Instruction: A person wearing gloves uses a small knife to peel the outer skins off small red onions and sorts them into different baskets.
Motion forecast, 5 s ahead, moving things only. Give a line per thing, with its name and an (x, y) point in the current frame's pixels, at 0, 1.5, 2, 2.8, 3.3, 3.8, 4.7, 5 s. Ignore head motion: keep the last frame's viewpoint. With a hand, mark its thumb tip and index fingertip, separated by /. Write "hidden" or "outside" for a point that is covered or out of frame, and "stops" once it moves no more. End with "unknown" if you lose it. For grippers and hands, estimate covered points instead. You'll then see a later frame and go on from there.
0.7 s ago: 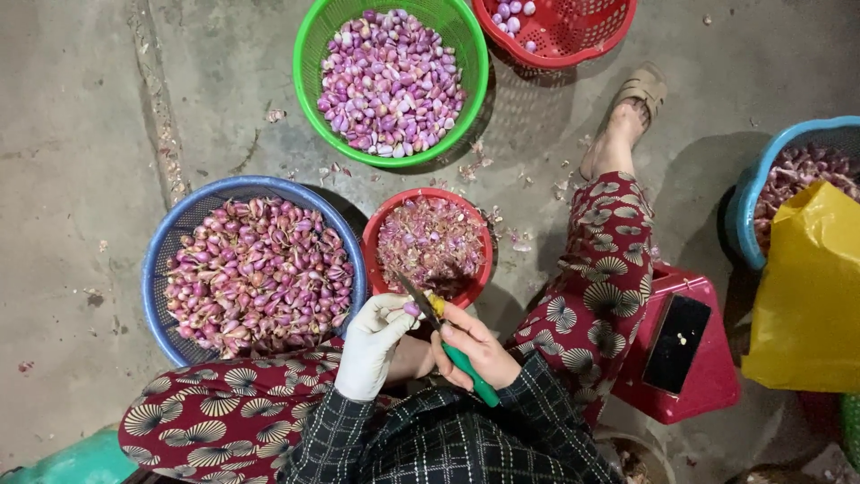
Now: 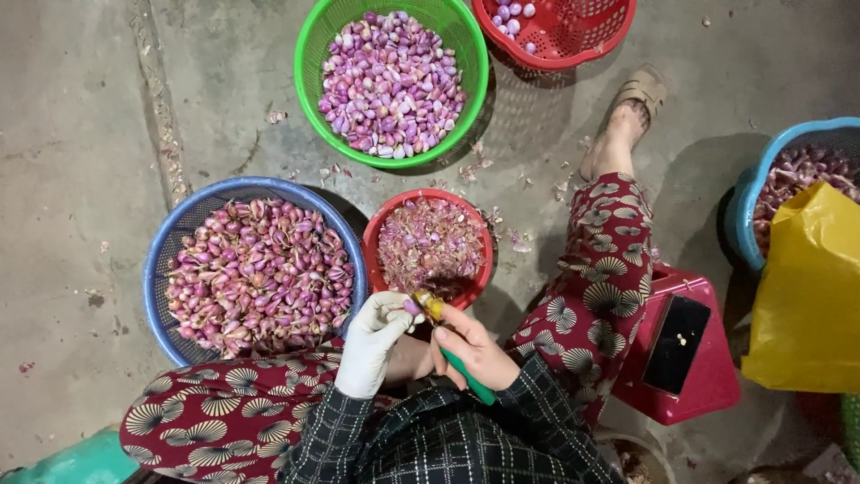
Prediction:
small green-handled knife: (445, 342) (443, 345) (451, 344) (462, 336) (452, 341) (444, 342) stops
left hand: (405, 319)/(406, 301) (404, 325)/(403, 309) (409, 318)/(404, 288) (298, 223)/(294, 205) (304, 256)/(297, 256) (407, 307)/(402, 297) (403, 312)/(399, 297) (413, 317)/(402, 301)
right hand: (441, 332)/(420, 305) (440, 341)/(417, 311) (448, 327)/(431, 296) (456, 308)/(451, 281) (441, 314)/(439, 288) (436, 335)/(431, 293) (437, 338)/(424, 298) (435, 343)/(424, 303)

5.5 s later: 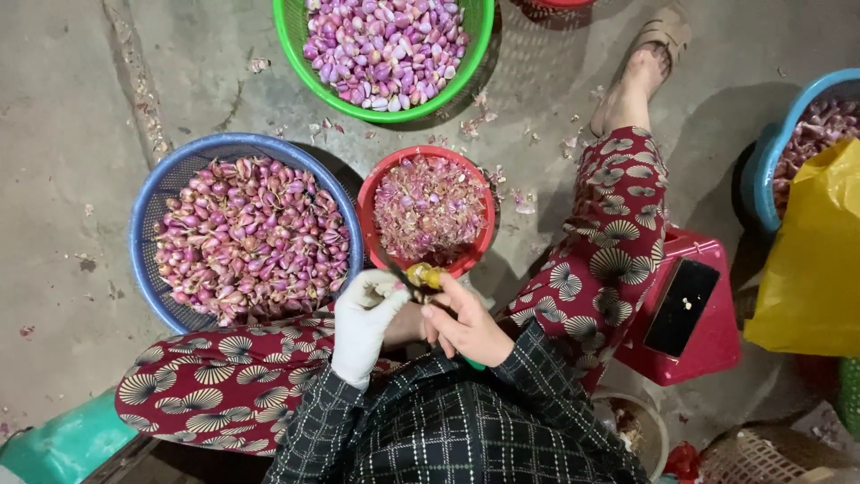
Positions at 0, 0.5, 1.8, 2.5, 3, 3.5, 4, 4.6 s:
small green-handled knife: (430, 309) (433, 313) (438, 317) (441, 316) (437, 317) (453, 311) (442, 313) (450, 316)
left hand: (409, 292)/(399, 278) (402, 292)/(393, 276) (400, 289)/(397, 272) (399, 288)/(397, 269) (405, 286)/(397, 263) (399, 283)/(395, 257) (411, 283)/(397, 246) (409, 288)/(405, 272)
right hand: (428, 307)/(420, 270) (431, 311)/(413, 273) (440, 311)/(423, 265) (441, 306)/(420, 266) (437, 309)/(416, 277) (450, 288)/(436, 256) (440, 295)/(424, 264) (446, 291)/(432, 259)

